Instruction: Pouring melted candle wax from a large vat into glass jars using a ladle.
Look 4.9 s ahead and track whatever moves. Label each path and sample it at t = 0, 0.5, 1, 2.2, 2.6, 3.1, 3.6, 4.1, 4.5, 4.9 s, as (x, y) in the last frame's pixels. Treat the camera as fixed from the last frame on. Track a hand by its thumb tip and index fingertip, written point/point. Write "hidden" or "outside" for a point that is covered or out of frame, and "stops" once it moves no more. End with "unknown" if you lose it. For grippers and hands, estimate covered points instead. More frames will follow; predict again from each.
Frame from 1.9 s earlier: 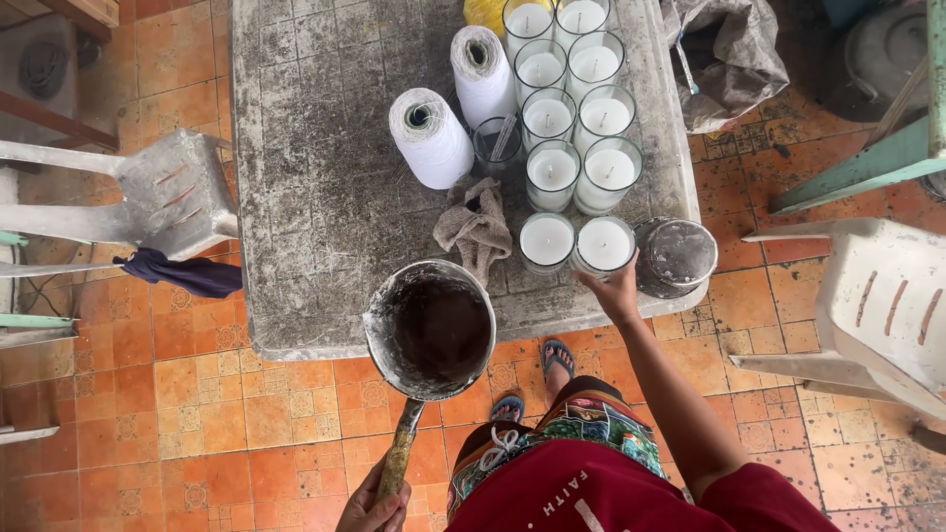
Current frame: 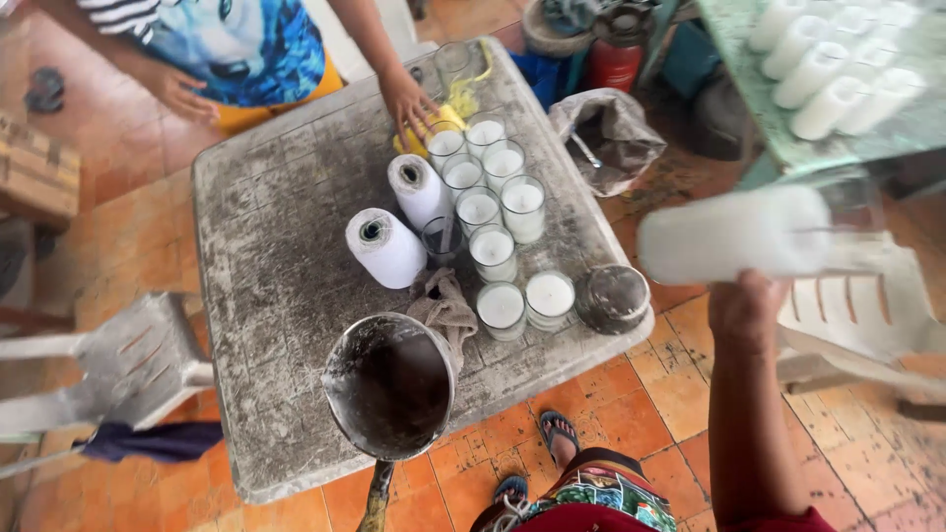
glass jar with white candle: (754, 232) outside outside outside outside outside outside outside outside outside
right hand: (656, 279)/(704, 226) outside outside unknown

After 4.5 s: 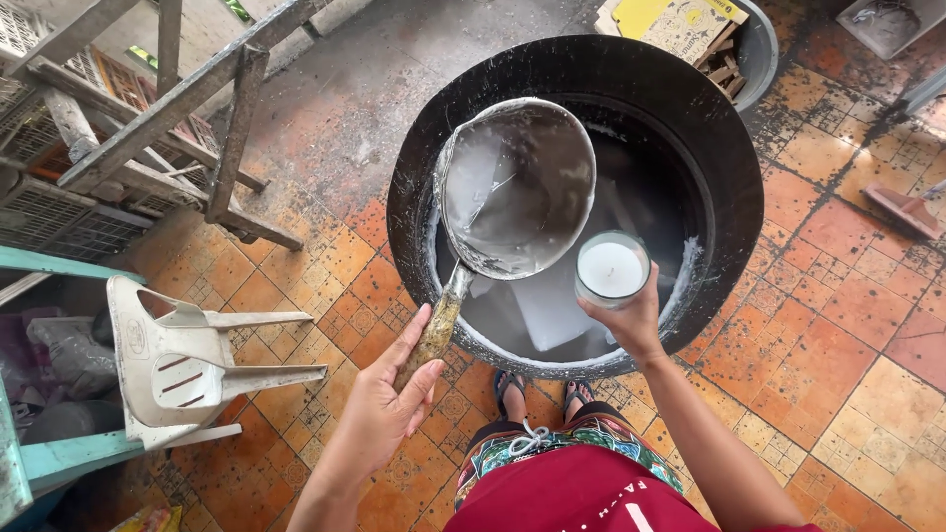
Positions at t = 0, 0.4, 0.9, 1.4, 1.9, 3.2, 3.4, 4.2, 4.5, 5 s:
metal ladle with wooden handle: (516, 192) (524, 197) (549, 208) (555, 215) (564, 219) (583, 229) (588, 229) (518, 185) (523, 225) (541, 280)
glass jar with white candle: (610, 270) (593, 275) (598, 282) (599, 286) (602, 289) (609, 291) (612, 292) (632, 304) stops
left hand: (436, 368)/(424, 307) (437, 393)/(427, 324) (450, 407)/(442, 335) (452, 421)/(443, 347) (460, 426)/(446, 351) (467, 439)/(456, 363) (469, 437)/(457, 361) (453, 354)/(451, 306) (481, 339)/(472, 311) (504, 360)/(488, 342)
right hand: (582, 301)/(632, 256) (565, 309)/(609, 258) (568, 315)/(611, 252) (569, 320)/(612, 257) (570, 324)/(614, 259) (578, 325)/(623, 260) (580, 326)/(623, 264) (600, 336)/(644, 281) stops

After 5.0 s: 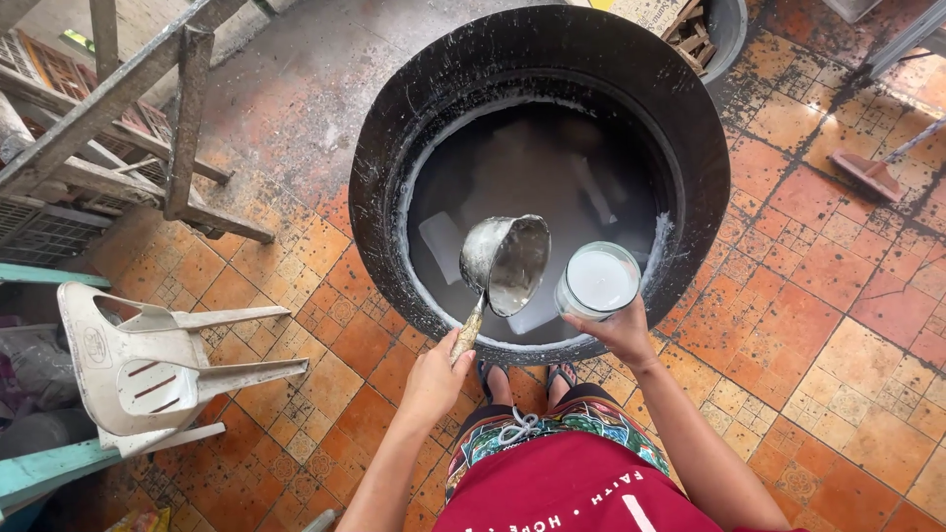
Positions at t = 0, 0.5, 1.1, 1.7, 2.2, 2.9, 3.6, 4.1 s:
metal ladle with wooden handle: (506, 266) (506, 271) (491, 262) (461, 259) (217, 403) outside outside outside
glass jar with white candle: (597, 282) (599, 278) (603, 281) (578, 287) (414, 389) outside outside outside
left hand: (470, 350)/(455, 332) (471, 378)/(467, 336) (487, 392)/(465, 358) (485, 389)/(455, 355) outside/(303, 523) outside outside outside
right hand: (569, 318)/(604, 262) (570, 311)/(600, 256) (576, 314)/(603, 255) (556, 327)/(574, 258) (418, 432)/(419, 358) outside outside outside

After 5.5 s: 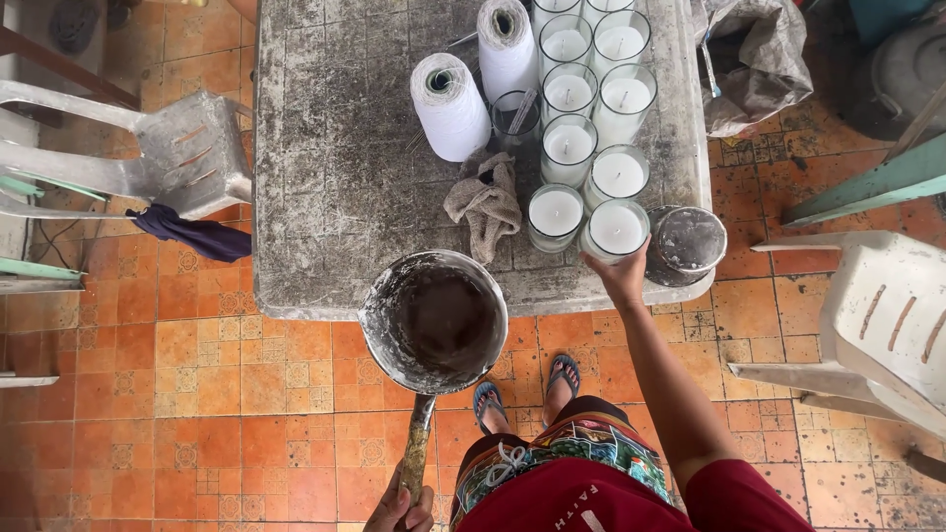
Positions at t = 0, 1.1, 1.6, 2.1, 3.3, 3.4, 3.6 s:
metal ladle with wooden handle: (433, 325) (422, 273) (401, 242) (382, 214) (401, 192) (404, 191) (410, 185)
glass jar with white candle: (615, 232) (612, 209) stops
glass jar with white candle: (568, 149) (568, 149) (568, 149) (568, 149) (568, 149) (519, 273) (520, 272)
left hand: (407, 488)/(415, 454) (400, 429)/(409, 399) unknown
right hand: (582, 253)/(636, 220) (563, 166)/(622, 115) (526, 154)/(590, 83) (490, 156)/(543, 68) (478, 291)/(541, 257) (482, 293)/(540, 265) (486, 279)/(537, 247)

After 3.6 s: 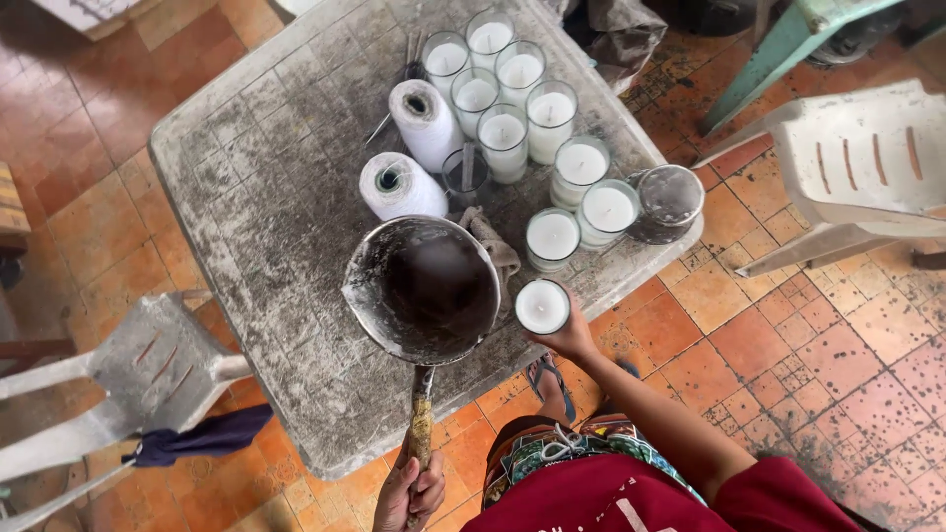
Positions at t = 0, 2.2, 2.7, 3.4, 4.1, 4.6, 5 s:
metal ladle with wooden handle: (421, 293) outside outside outside outside outside outside
glass jar with white candle: (542, 307) hidden hidden outside outside outside outside
left hand: (415, 455)/(424, 415) outside outside outside outside outside outside

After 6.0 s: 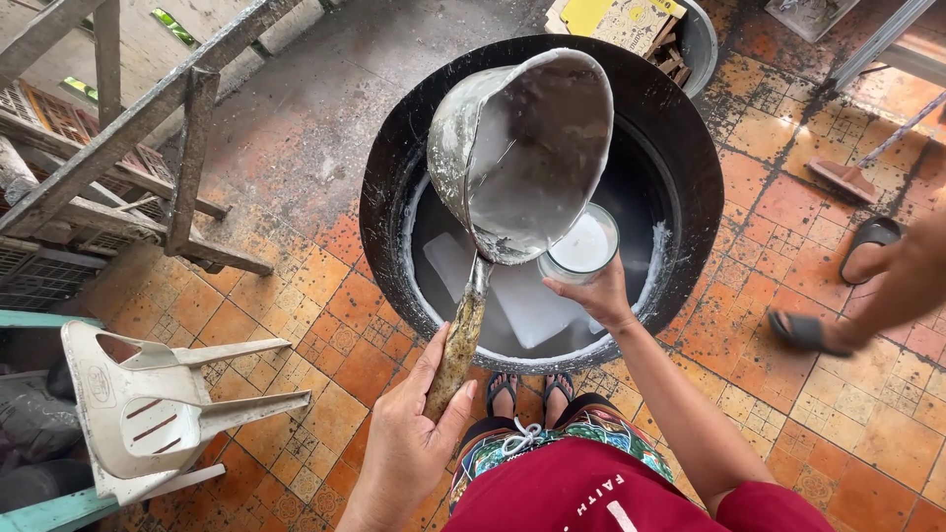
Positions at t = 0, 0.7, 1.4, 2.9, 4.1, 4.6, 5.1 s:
metal ladle with wooden handle: (520, 160) (523, 165) (527, 159) (479, 238) (445, 255) (356, 454) outside
glass jar with white candle: (581, 245) (585, 245) (596, 248) (609, 275) (588, 287) (499, 434) outside
left hand: (471, 388)/(444, 326) (470, 396)/(443, 331) (465, 400)/(447, 335) (452, 346)/(451, 304) (457, 380)/(433, 346) outside outside
right hand: (547, 283)/(584, 225) (551, 284)/(589, 224) (560, 283)/(600, 227) (580, 311)/(616, 249) (560, 336)/(577, 270) (487, 492)/(483, 421) outside

